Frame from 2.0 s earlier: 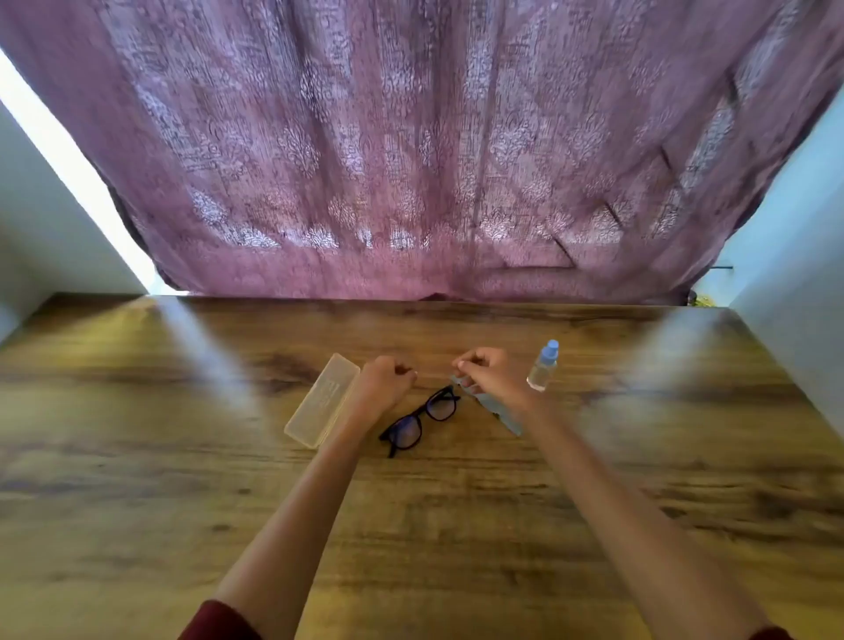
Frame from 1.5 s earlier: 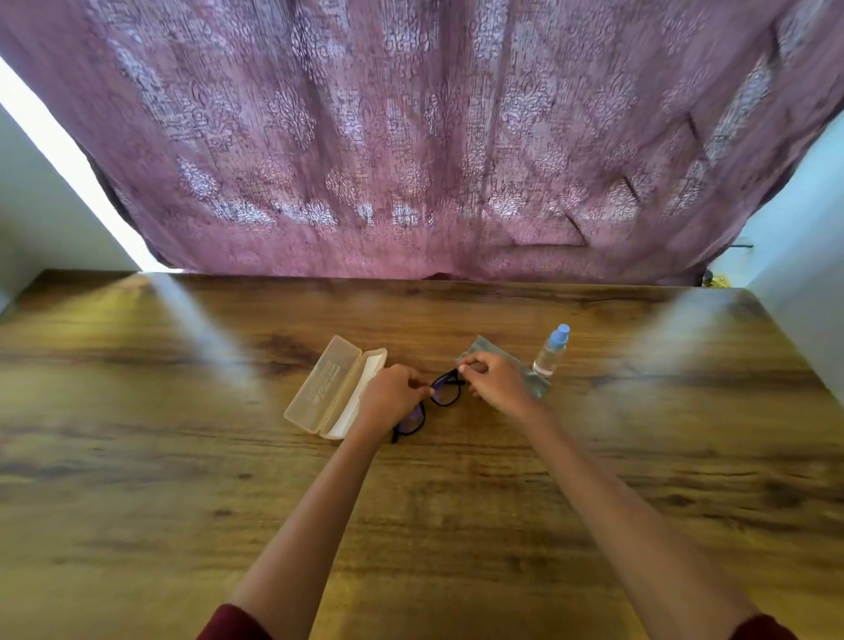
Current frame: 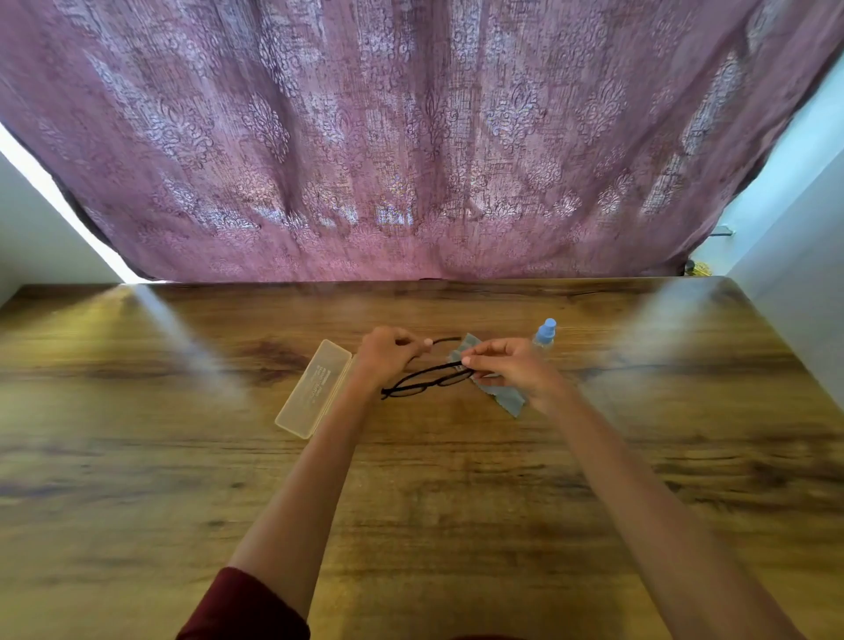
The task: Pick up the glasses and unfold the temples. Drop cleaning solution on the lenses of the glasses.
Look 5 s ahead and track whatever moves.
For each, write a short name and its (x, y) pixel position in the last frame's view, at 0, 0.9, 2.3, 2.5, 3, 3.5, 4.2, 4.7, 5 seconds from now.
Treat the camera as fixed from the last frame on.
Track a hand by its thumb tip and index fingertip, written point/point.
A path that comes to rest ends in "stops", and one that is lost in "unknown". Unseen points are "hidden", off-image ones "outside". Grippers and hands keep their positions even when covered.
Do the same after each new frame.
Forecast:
black-framed glasses: (430, 379) (438, 384) (455, 306) (456, 307) (454, 303) (459, 312) (443, 323) (461, 306) (462, 305)
small clear spray bottle with blue top: (543, 339) (543, 339) (543, 339) (540, 344) (549, 332) (492, 333) (463, 342) (452, 354) (450, 348)
left hand: (431, 339)/(429, 351) (381, 326)/(380, 336) (408, 326)/(411, 316) (410, 333)/(410, 323) (411, 331)/(411, 318) (413, 333)/(414, 320) (411, 331)/(412, 321) (407, 330)/(409, 316) (406, 329)/(410, 314)
right hand: (463, 365)/(462, 358) (470, 345)/(471, 350) (541, 338)/(554, 316) (533, 347)/(556, 317) (551, 328)/(554, 291) (463, 340)/(477, 296) (445, 353)/(444, 300) (435, 364)/(429, 314) (426, 363)/(427, 307)

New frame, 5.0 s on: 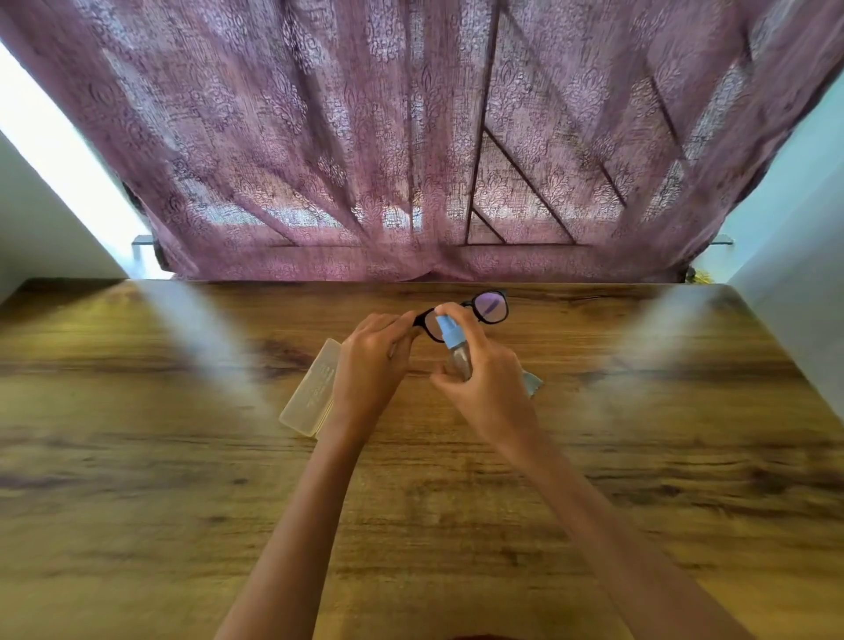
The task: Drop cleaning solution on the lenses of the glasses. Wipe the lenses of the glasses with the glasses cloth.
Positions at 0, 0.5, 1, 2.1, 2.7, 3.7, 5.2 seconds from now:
small clear spray bottle with blue top: (458, 347) (482, 333) (509, 331) (509, 332) (570, 347) (579, 366) (579, 366)
grey cleaning cloth: (530, 383) (530, 383) (530, 383) (530, 383) (530, 383) (530, 383) (475, 341)
left hand: (412, 329)/(416, 314) (410, 331)/(415, 315) (411, 336)/(412, 320) (409, 337)/(413, 320) (397, 341)/(401, 322) (400, 347)/(405, 328) (418, 343)/(426, 326)
right hand: (431, 363)/(435, 307) (459, 341)/(465, 292) (492, 349)/(489, 294) (484, 339)/(492, 298) (551, 348)/(573, 322) (516, 374)/(524, 359) (472, 336)/(475, 319)

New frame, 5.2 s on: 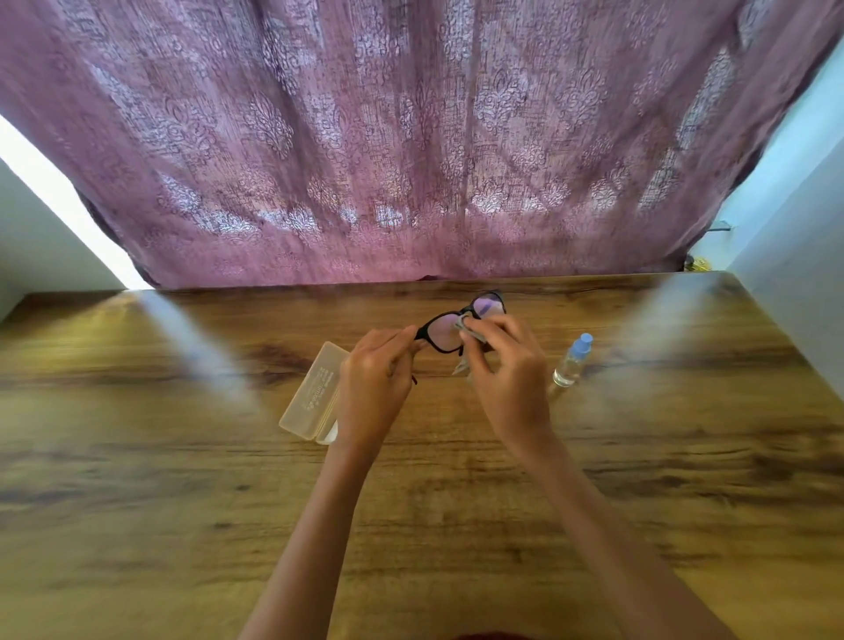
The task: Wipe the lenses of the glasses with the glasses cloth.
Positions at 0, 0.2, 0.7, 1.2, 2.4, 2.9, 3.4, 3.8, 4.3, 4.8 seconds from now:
black-framed glasses: (466, 313) (470, 311) (462, 308) (464, 311) (448, 312) (440, 312) (453, 302) stops
grey cleaning cloth: (468, 340) (458, 345) (450, 348) (448, 351) (458, 333) (444, 330) (430, 332) (442, 350) (463, 339) (464, 337)
left hand: (413, 343)/(420, 326) (414, 342)/(424, 325) (397, 342)/(408, 325) (402, 343)/(411, 325) (394, 338)/(404, 322) (393, 341)/(403, 320) (390, 336)/(400, 315) stops
right hand: (466, 335)/(468, 318) (453, 346)/(452, 329) (449, 351)/(445, 336) (446, 350)/(441, 334) (455, 323)/(451, 309) (440, 327)/(435, 313) (431, 333)/(425, 319) (438, 346)/(434, 329) (454, 321)/(450, 306) (456, 318)/(452, 303)

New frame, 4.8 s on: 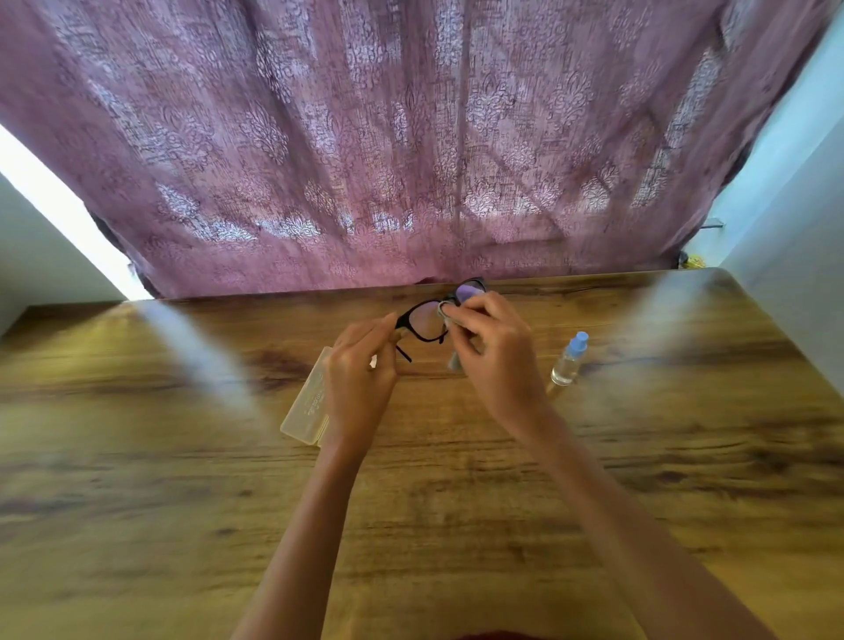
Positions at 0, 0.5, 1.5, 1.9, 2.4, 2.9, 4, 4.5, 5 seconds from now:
black-framed glasses: (448, 302) (443, 299) (446, 295) (447, 291) (423, 311) (444, 303) (439, 312) stops
grey cleaning cloth: (460, 338) (453, 332) (462, 332) (463, 326) (434, 319) (511, 306) (480, 318) (462, 316) (460, 326)
left hand: (385, 336)/(394, 315) (388, 332)/(397, 314) (381, 329)/(393, 311) (385, 325)/(394, 306) (388, 331)/(400, 309) (375, 337)/(384, 315) (432, 303)/(440, 326) stops
right hand: (452, 320)/(448, 304) (444, 315)/(439, 300) (451, 312)/(446, 295) (454, 306)/(449, 288) (434, 313)/(428, 298) (509, 291)/(509, 282) (483, 301)/(485, 282) (462, 315)/(457, 291) (464, 317)/(456, 296)

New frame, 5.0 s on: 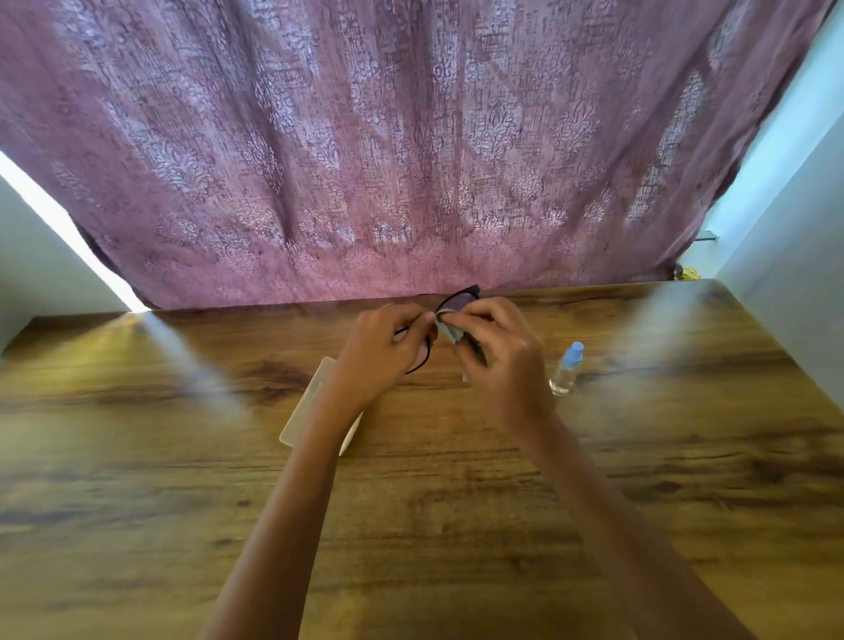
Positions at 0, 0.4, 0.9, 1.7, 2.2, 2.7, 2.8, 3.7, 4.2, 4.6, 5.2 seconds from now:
black-framed glasses: (435, 317) (428, 315) (429, 316) (431, 325) (431, 329) (428, 329) (427, 329) (432, 333) (431, 334) (428, 335) (420, 347)
grey cleaning cloth: (456, 335) (469, 339) (451, 345) (453, 321) (449, 328) (444, 329) (455, 320) (446, 343) (465, 349) (473, 335) (495, 346)
left hand: (431, 312)/(432, 340) (419, 307)/(423, 336) (421, 310)/(425, 338) (421, 316)/(423, 342) (423, 318)/(425, 346) (424, 320)/(424, 348) (421, 320)/(422, 349) (429, 324)/(438, 344) (426, 324)/(434, 350) (424, 322)/(428, 351) (416, 335)/(422, 362)
right hand: (460, 326)/(452, 306) (474, 321)/(471, 299) (461, 336)/(453, 315) (464, 315)/(456, 294) (454, 324)/(446, 300) (453, 329)/(443, 306) (464, 320)/(454, 297) (456, 342)/(448, 320) (470, 342)/(459, 319) (482, 316)/(469, 295) (501, 336)/(491, 318)

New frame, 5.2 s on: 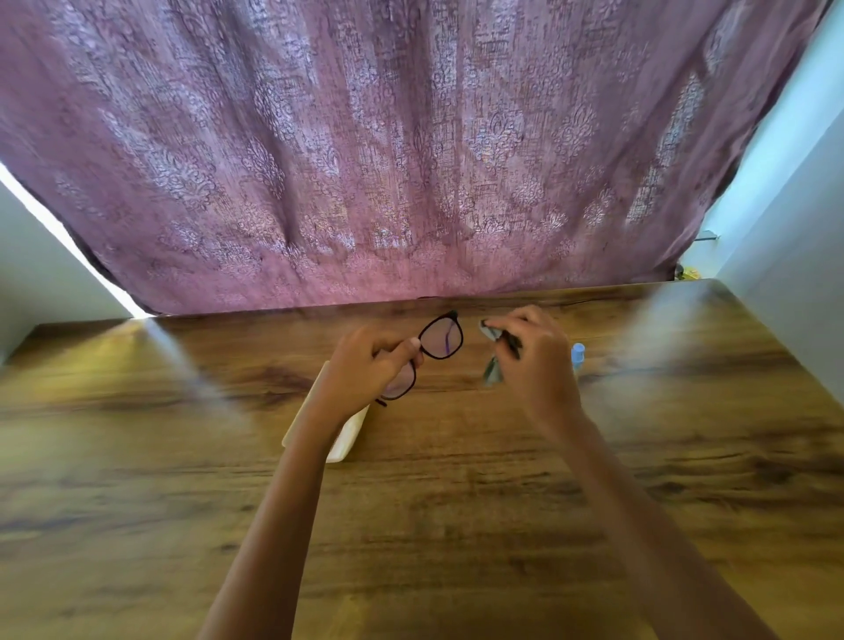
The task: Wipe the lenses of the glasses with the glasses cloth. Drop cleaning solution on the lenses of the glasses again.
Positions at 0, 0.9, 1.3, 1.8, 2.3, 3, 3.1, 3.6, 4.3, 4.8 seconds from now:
black-framed glasses: (421, 350) (430, 359) (429, 365) (431, 345) (420, 341) (436, 335) (440, 335) (465, 328) (468, 325) (453, 323)
small clear spray bottle with blue top: (578, 360) (578, 360) (578, 360) (578, 360) (578, 360) (556, 366) (537, 365) (456, 351) (452, 346) (492, 330)
grey cleaning cloth: (496, 348) (502, 432) stops
left hand: (417, 338)/(423, 365) (423, 354)/(437, 365) (407, 349)/(419, 333) (414, 346)/(418, 332) (392, 336)/(393, 328) (391, 338)/(391, 321) (396, 337)/(394, 321) (409, 339)/(405, 320) (408, 332)/(406, 311) (403, 330)/(396, 313)
right hand: (502, 338)/(492, 320) (489, 320)/(462, 332) (449, 334)/(436, 336) (418, 336)/(417, 335) (558, 354)/(577, 341) (548, 366)/(557, 340) (530, 373)/(531, 342) (425, 373)/(433, 321) (428, 364)/(433, 311) (457, 348)/(479, 300)

